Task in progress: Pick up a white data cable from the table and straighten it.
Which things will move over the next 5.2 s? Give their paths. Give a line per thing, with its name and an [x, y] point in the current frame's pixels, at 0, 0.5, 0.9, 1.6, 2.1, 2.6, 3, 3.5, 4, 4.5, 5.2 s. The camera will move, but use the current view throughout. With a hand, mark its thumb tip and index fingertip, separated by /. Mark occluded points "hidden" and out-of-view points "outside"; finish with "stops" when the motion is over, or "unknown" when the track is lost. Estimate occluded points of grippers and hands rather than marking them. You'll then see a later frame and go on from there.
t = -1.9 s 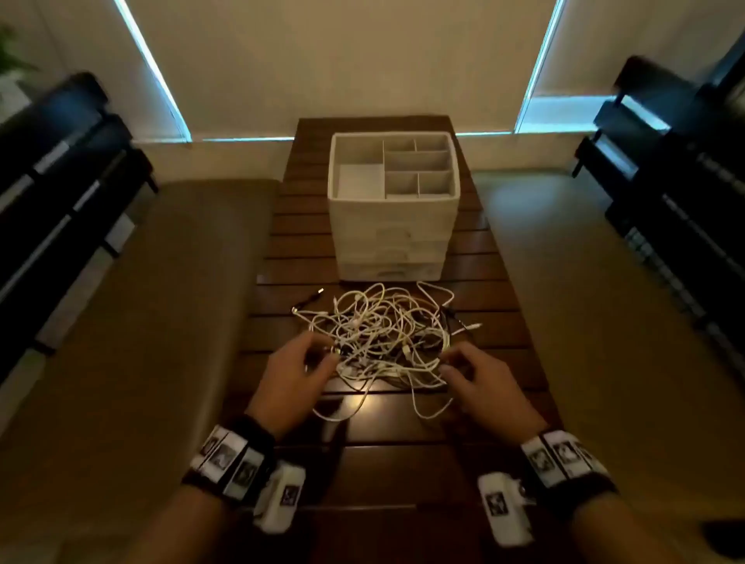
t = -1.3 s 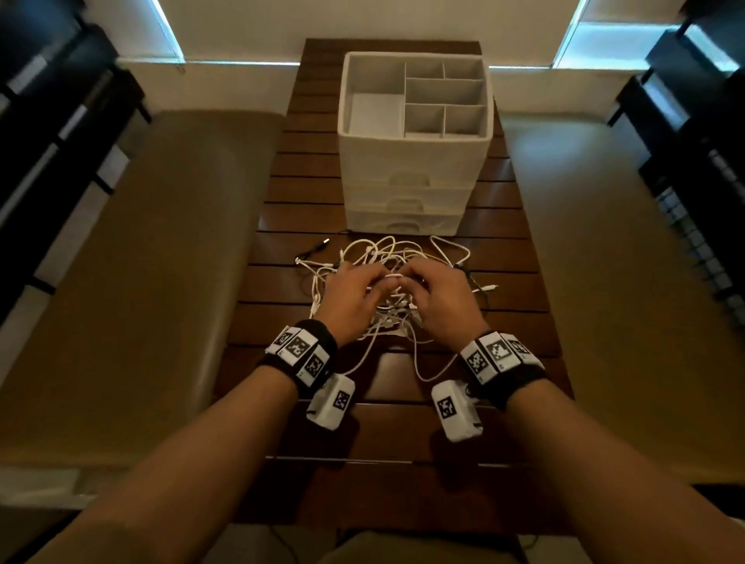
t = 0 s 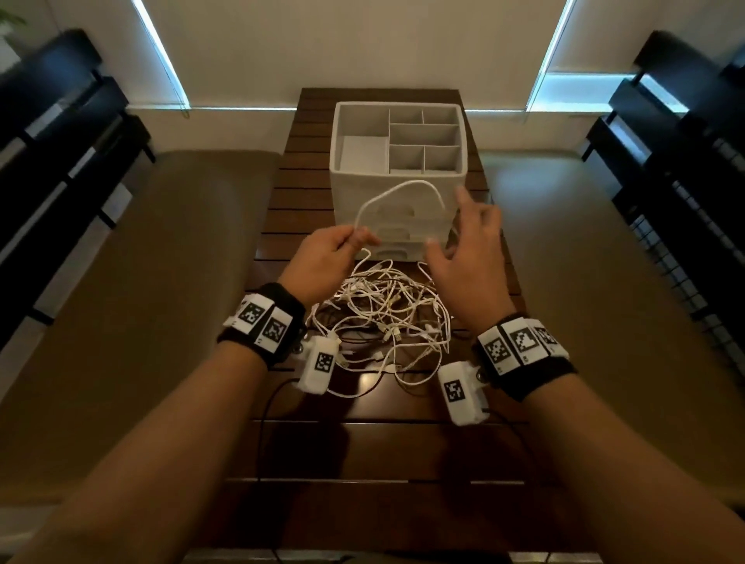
white data cable: [405, 183] [384, 253] [410, 225] [387, 252] [405, 230] [398, 247] [390, 253] [354, 280] [401, 246] [405, 217] [399, 229]
left hand: [364, 229]/[377, 243] [394, 253]/[393, 265] [367, 256]/[369, 268] [389, 233]/[395, 231] [352, 247]/[357, 255] [378, 249]/[373, 228] [382, 236]/[396, 239] [302, 180]/[325, 199] [414, 250]/[417, 268] [326, 226]/[332, 258] [351, 225]/[355, 255]
right hand: [426, 237]/[450, 186] [384, 252]/[375, 236] [451, 209]/[444, 217] [389, 249]/[380, 216] [460, 244]/[458, 246] [411, 258]/[407, 266] [390, 266]/[381, 274] [387, 292]/[398, 313] [401, 280]/[399, 282] [463, 207]/[457, 230] [442, 261]/[447, 260]

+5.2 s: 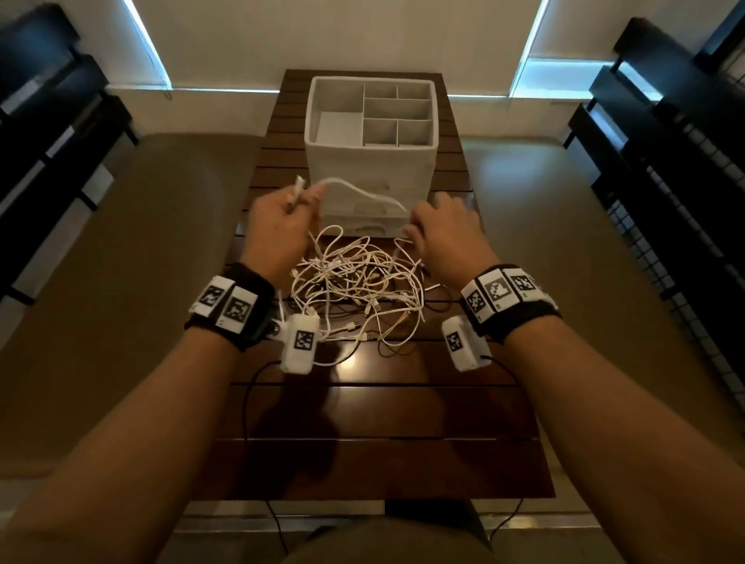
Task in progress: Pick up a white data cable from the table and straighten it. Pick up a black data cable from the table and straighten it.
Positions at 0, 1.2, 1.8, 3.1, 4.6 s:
white data cable: [367, 194] [382, 159] [354, 267] [334, 296] [326, 201]
left hand: [319, 188]/[324, 218] [341, 235]/[329, 267] [362, 267]/[359, 291] [311, 207]/[308, 241] [354, 211]/[360, 225]
right hand: [410, 227]/[415, 228] [419, 235]/[423, 242] [364, 273]/[370, 299] [335, 305]/[349, 319] [355, 243]/[357, 240]

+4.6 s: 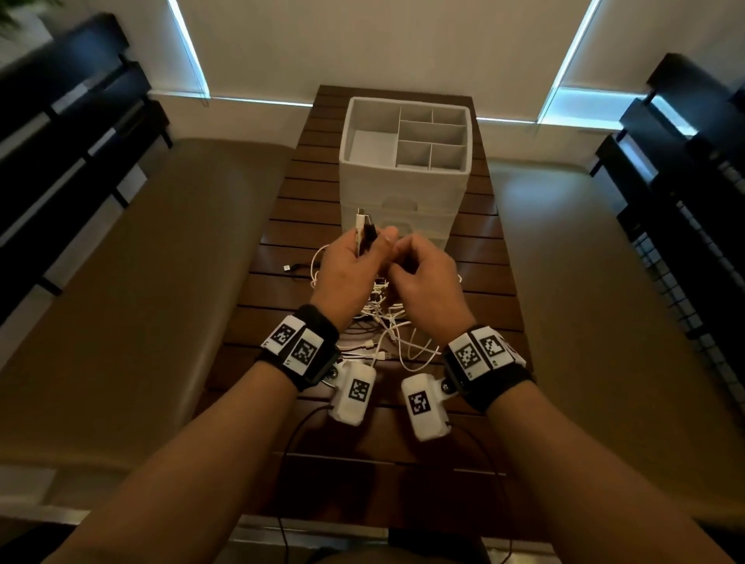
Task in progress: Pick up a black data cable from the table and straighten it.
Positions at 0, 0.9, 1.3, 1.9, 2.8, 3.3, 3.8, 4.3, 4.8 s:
white data cable: [360, 221] [325, 224] [332, 226] [341, 229] [351, 331] [357, 387] [404, 368] [362, 242] [311, 350]
black data cable: [370, 234] [399, 234] [405, 228] [357, 302] [371, 293] [359, 297] [414, 232] [396, 265] [394, 221]
left hand: [387, 233]/[391, 247] [343, 218]/[340, 261] [354, 222]/[358, 259] [374, 262]/[358, 279] [402, 307]/[364, 312] [367, 251]/[360, 276] [359, 279]/[352, 295] [399, 233]/[394, 246] [359, 228]/[358, 257]
right hand: [385, 264]/[388, 262] [402, 221]/[406, 223] [406, 206]/[410, 218] [417, 258]/[413, 266] [407, 310]/[402, 304] [397, 289]/[405, 285] [428, 194]/[415, 190] [379, 220]/[378, 219] [403, 280]/[399, 286]

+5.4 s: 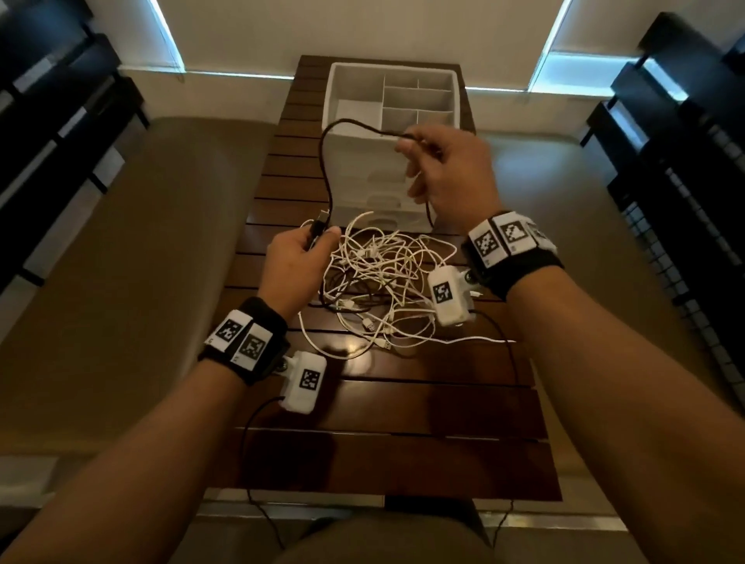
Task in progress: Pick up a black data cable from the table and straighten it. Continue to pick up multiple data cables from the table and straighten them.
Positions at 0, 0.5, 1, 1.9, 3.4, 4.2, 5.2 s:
white data cable: [355, 355] [349, 355] [344, 339] [347, 353] [362, 284] [355, 344] [363, 330]
black data cable: [349, 121] [343, 308] [343, 320] [283, 211] [362, 277] [337, 335] [337, 322]
left hand: [336, 229]/[331, 260] [342, 244]/[324, 268] [336, 241]/[325, 269] [315, 205]/[306, 249] [326, 190]/[340, 216] [309, 247]/[301, 277] [309, 233]/[312, 270]
right hand: [408, 139]/[401, 142] [407, 320]/[423, 314] [398, 260]/[403, 261] [417, 265]/[419, 241] [354, 280]/[390, 308] [369, 339]/[375, 319] [365, 161]/[365, 155]

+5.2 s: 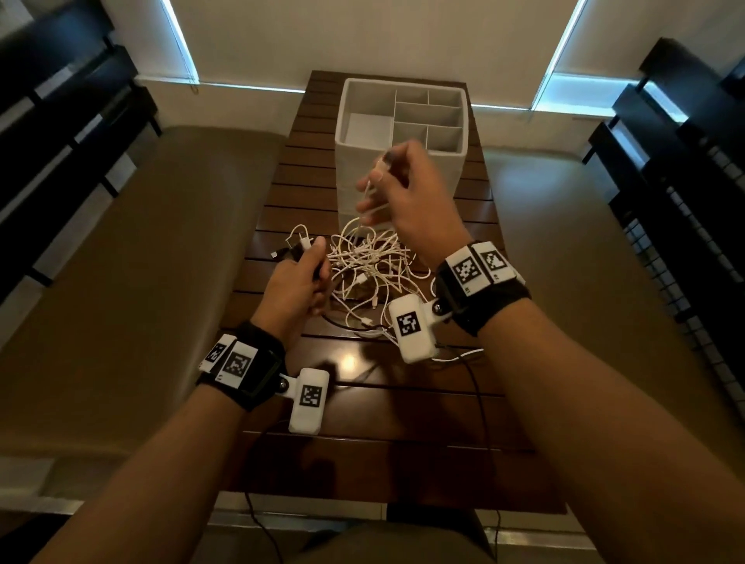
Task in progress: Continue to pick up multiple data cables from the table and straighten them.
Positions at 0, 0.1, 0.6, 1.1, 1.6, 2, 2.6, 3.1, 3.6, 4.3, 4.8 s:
white data cable: [372, 335] [374, 336] [362, 335] [309, 205] [355, 334] [364, 338] [368, 339] [333, 335] [417, 353] [409, 356] [409, 359]
black data cable: [347, 327] [346, 325] [295, 226] [303, 215] [304, 200] [279, 203] [338, 231] [357, 291] [359, 319] [349, 330] [354, 340]
white data cable: [372, 184] [364, 187] [365, 191] [330, 202] [308, 183] [291, 194] [349, 229] [304, 199] [353, 184] [297, 249] [306, 255]
white data cable: hidden hidden hidden hidden hidden [371, 270] [370, 224] [361, 194] [365, 133] [357, 142] [365, 122]
left hand: [323, 240]/[324, 276] [323, 238]/[330, 272] [310, 205]/[337, 233] [343, 208]/[348, 232] [323, 182]/[338, 220] [317, 189]/[306, 232] [369, 232]/[364, 253] [330, 185]/[332, 232] [336, 212]/[344, 255] [313, 239]/[321, 273] [320, 249]/[331, 280]
right hand: [380, 171]/[380, 166] [384, 153]/[383, 146] [352, 152]/[337, 130] [347, 214]/[344, 209] [349, 237]/[345, 210] [387, 278]/[400, 282] [367, 205]/[357, 203] [365, 268]/[360, 271] [396, 167]/[381, 173] [396, 145]/[386, 146] [394, 137]/[385, 143]

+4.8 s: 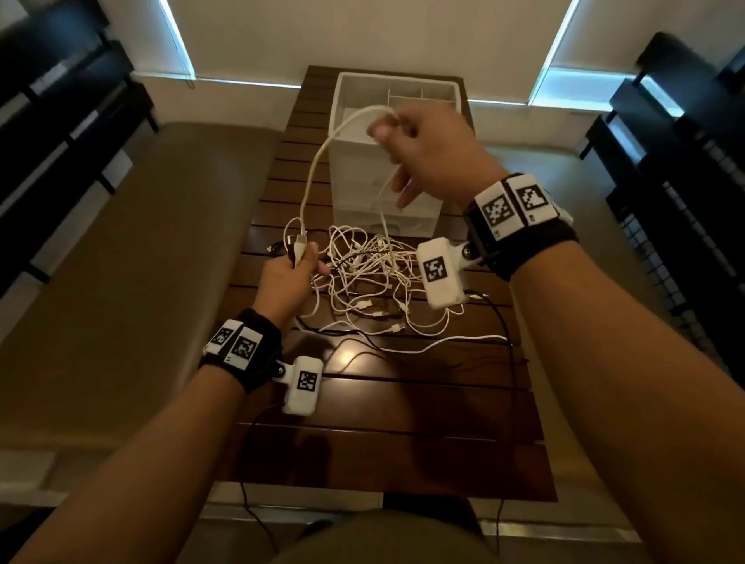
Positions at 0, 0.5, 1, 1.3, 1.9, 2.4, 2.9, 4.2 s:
white data cable: [402, 351] [402, 365] [401, 363] [402, 364] [403, 368] [330, 291] [337, 297] [342, 326]
black data cable: [347, 333] [353, 339] [351, 334] [353, 336] [357, 341] [330, 296] [337, 300] [348, 330]
white data cable: [299, 249] [305, 313] [297, 312] [297, 315] [314, 317] [325, 287] [334, 292] [330, 321]
white data cable: [355, 115] [375, 169] [393, 214] [384, 164] [423, 243] [321, 281] [332, 288] [318, 318]
left hand: [313, 242]/[324, 273] [303, 258]/[314, 288] [292, 256]/[306, 284] [292, 261]/[303, 289] [329, 268]/[336, 297] [276, 189]/[291, 233] [292, 191]/[294, 243] [301, 228]/[293, 267]
right hand: [383, 130]/[375, 136] [424, 129]/[408, 135] [412, 198]/[394, 201] [434, 149]/[419, 154] [466, 240]/[467, 234] [352, 284]/[365, 301] [333, 309]/[350, 326] [368, 214]/[375, 221]

